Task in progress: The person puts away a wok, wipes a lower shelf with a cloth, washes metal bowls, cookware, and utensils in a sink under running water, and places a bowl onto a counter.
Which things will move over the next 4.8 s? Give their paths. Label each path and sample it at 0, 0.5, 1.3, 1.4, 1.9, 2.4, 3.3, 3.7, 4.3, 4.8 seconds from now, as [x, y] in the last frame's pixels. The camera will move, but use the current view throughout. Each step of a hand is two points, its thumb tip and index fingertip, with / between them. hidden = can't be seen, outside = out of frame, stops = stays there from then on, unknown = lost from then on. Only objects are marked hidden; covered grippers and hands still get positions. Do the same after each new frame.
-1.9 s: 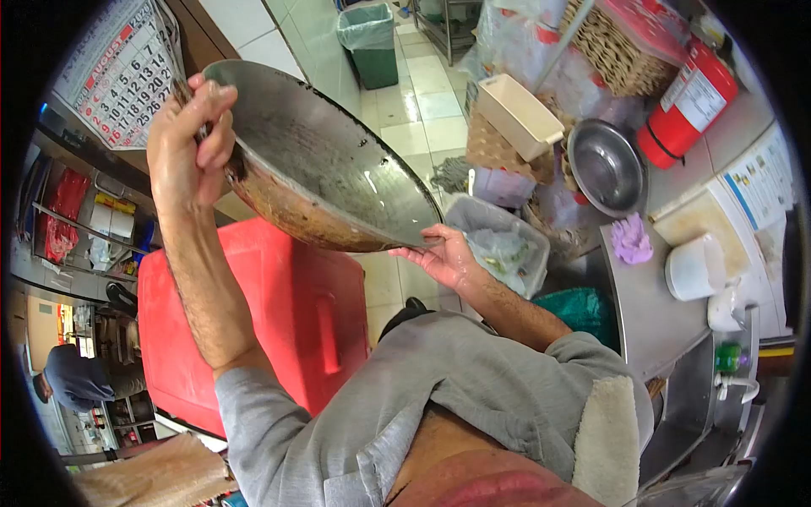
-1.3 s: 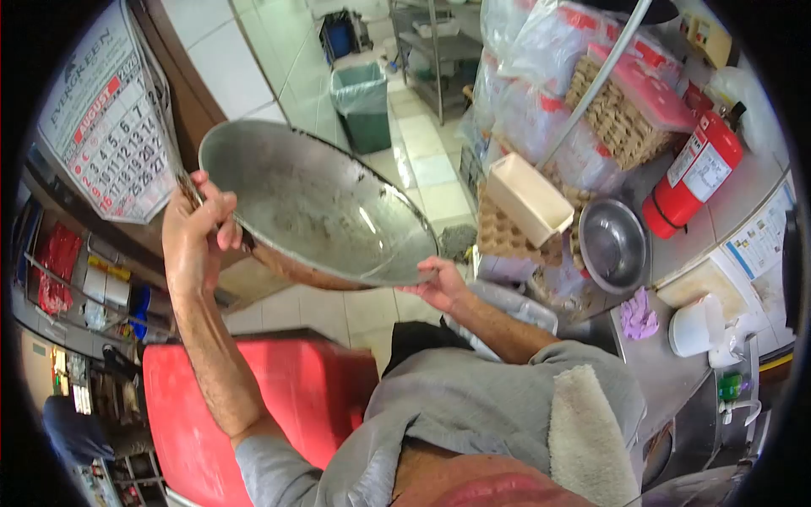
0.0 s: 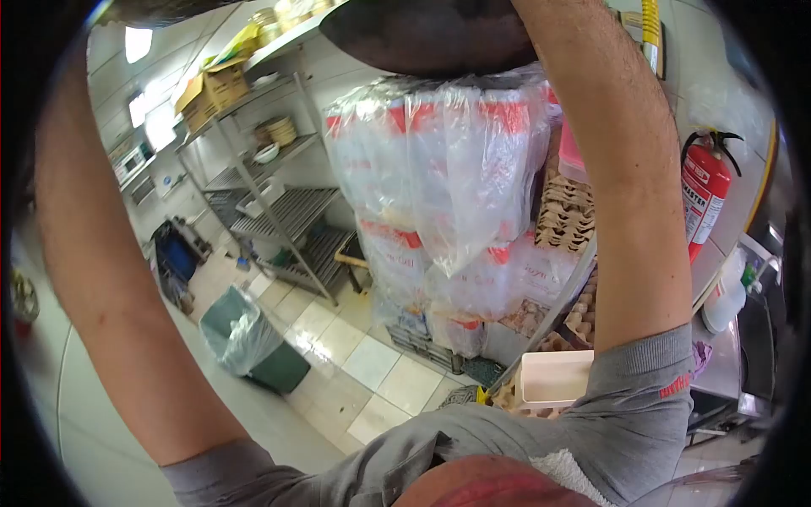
large metal wok: outside outside [469, 39] [506, 47] hidden hidden hidden hidden hidden hidden

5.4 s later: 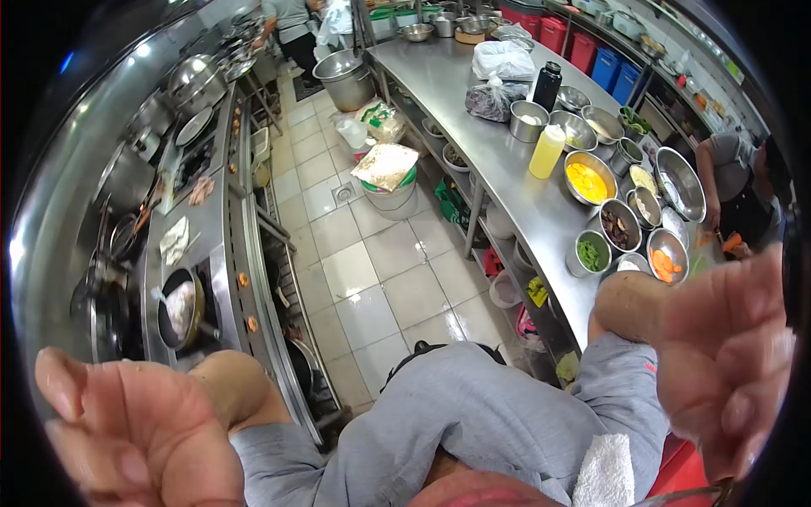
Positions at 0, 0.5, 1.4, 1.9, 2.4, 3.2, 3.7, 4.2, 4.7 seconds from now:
pinkish-brown rag: [201, 190] [201, 190] [201, 190] [201, 190] [201, 190] [197, 195] [178, 204] [210, 149] [214, 157]
clear plastic bag of dark food: [492, 101] [482, 98] [459, 103] [489, 133] stops
thin wooden stick: [191, 243] [191, 243] [191, 243] [191, 243] [191, 243] [191, 243] [178, 255] [182, 244] [192, 243]
left hand: outside [296, 197]/[294, 191] [313, 137]/[315, 133] [330, 128]/[332, 124] [229, 164]/[218, 165] [184, 223]/[174, 229] [191, 237]/[181, 243] [191, 224]/[185, 230] [194, 170]/[187, 175]
right hand: [733, 412]/[763, 385] [490, 85]/[484, 62] [462, 80]/[469, 62] [472, 103]/[486, 90] [343, 79]/[344, 73] [199, 196]/[188, 194] [182, 200]/[175, 203] [209, 147]/[205, 150] [221, 152]/[214, 148]

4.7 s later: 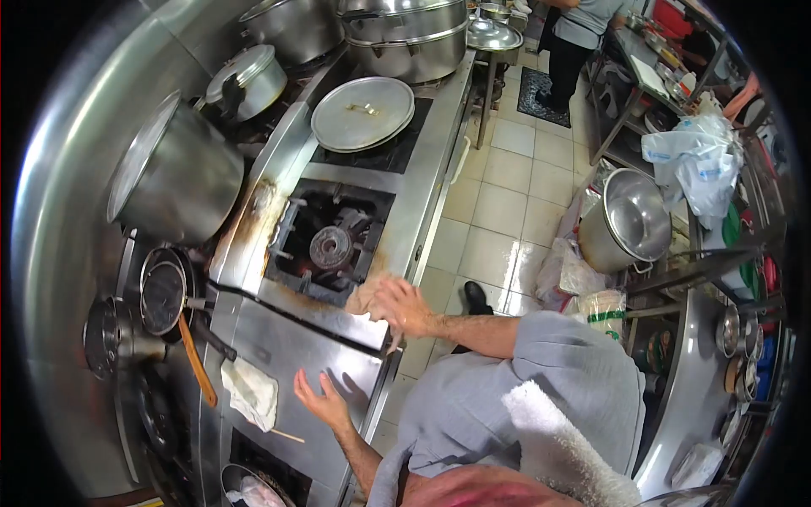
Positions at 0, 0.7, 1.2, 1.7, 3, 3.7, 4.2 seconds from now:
pinkish-brown rag: [373, 299] [478, 145] [460, 141] [474, 110] [343, 427] [321, 453] [321, 453]
left hand: [322, 376]/[303, 371] [416, 173]/[397, 163] [410, 109]/[392, 103] [419, 120]/[403, 110] [490, 499]/outside outside outside
right hand: [393, 311]/[382, 292] [485, 117]/[481, 117] [465, 126]/[461, 128] [470, 107]/[470, 105] [366, 427]/[340, 440] outside outside

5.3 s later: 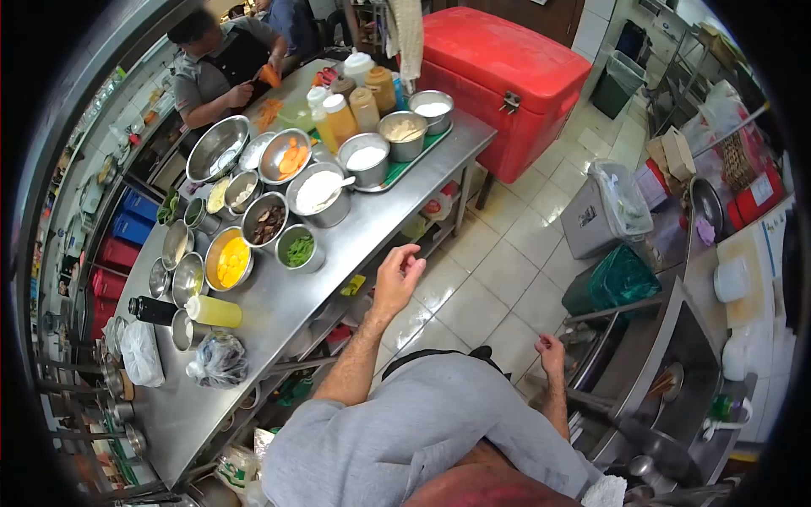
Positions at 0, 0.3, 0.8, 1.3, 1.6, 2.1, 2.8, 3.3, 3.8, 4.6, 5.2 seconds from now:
purple cloth: [705, 229] [705, 229] [705, 229] [705, 224] [698, 235] [717, 342] [665, 350] [650, 344] [655, 345] [729, 382] [701, 401]
white cut-off plastic jug: [732, 280] [732, 280] [732, 280] [732, 280] [732, 280] [732, 280] [720, 308] [716, 313] [713, 314] [735, 307] [735, 307]
left hand: [422, 263]/[417, 250] [519, 232]/[517, 219] [591, 165]/[590, 158] [632, 178]/[631, 171] [670, 202]/[671, 195] [737, 265]/[744, 263] [728, 291]/[729, 292] [719, 319]/[718, 319] [716, 321]/[715, 321] [741, 359]/[752, 358] [722, 411]/[722, 413]
right hand: [536, 345]/[541, 335] [590, 288]/[593, 279] [660, 266]/[664, 263] [717, 226]/[720, 215] [701, 241]/[705, 243] [729, 323]/[733, 329] [697, 349]/[696, 351] [683, 348]/[685, 346] [685, 346]/[687, 345] [755, 374]/[756, 375] [714, 432]/[707, 436]

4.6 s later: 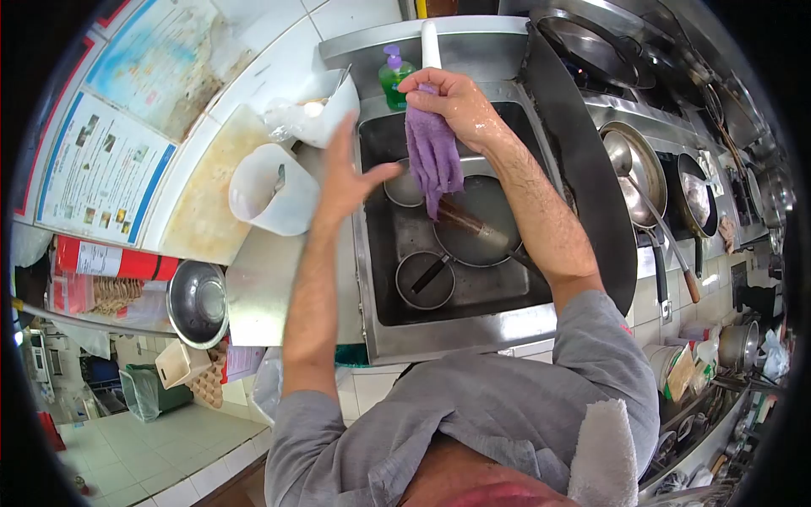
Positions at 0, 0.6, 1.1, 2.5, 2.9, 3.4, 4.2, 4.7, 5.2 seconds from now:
purple cloth: [432, 150] [457, 128] [464, 136] [464, 142] [453, 139] [453, 140] [455, 139] [456, 144] [459, 130]
left hand: [391, 161]/[361, 120] [448, 103]/[451, 101] [448, 105]/[448, 106] [443, 123]/[447, 122] [454, 121]/[438, 117] [456, 131]/[452, 126] [432, 137]/[428, 136] [452, 133]/[448, 127] [450, 118]/[454, 112]
right hand: [410, 103]/[404, 96] [449, 75]/[454, 82] [447, 84]/[453, 75] [477, 130]/[464, 136] [450, 123]/[440, 123] [436, 155]/[427, 157] [457, 139]/[454, 131] [448, 124]/[448, 124] [467, 126]/[457, 137]

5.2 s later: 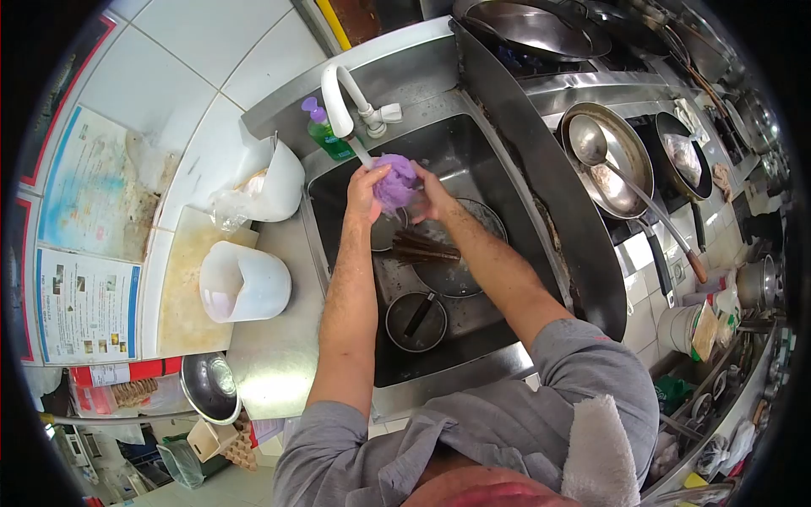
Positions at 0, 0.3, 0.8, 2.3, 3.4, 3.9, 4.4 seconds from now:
purple cloth: [394, 181] [381, 191] [409, 190] [406, 207] [377, 209] [395, 186] [400, 190]
left hand: [385, 167]/[388, 158] [358, 189]/[381, 181] [421, 183]/[405, 183] [392, 208]/[393, 188] [353, 196]/[385, 181] [387, 165]/[394, 170] [405, 179]/[401, 172]
right hand: [410, 164]/[405, 175] [379, 174]/[383, 169] [411, 173]/[397, 179] [389, 185]/[386, 175] [380, 183]/[373, 184] [398, 170]/[389, 170] [388, 134]/[389, 117]

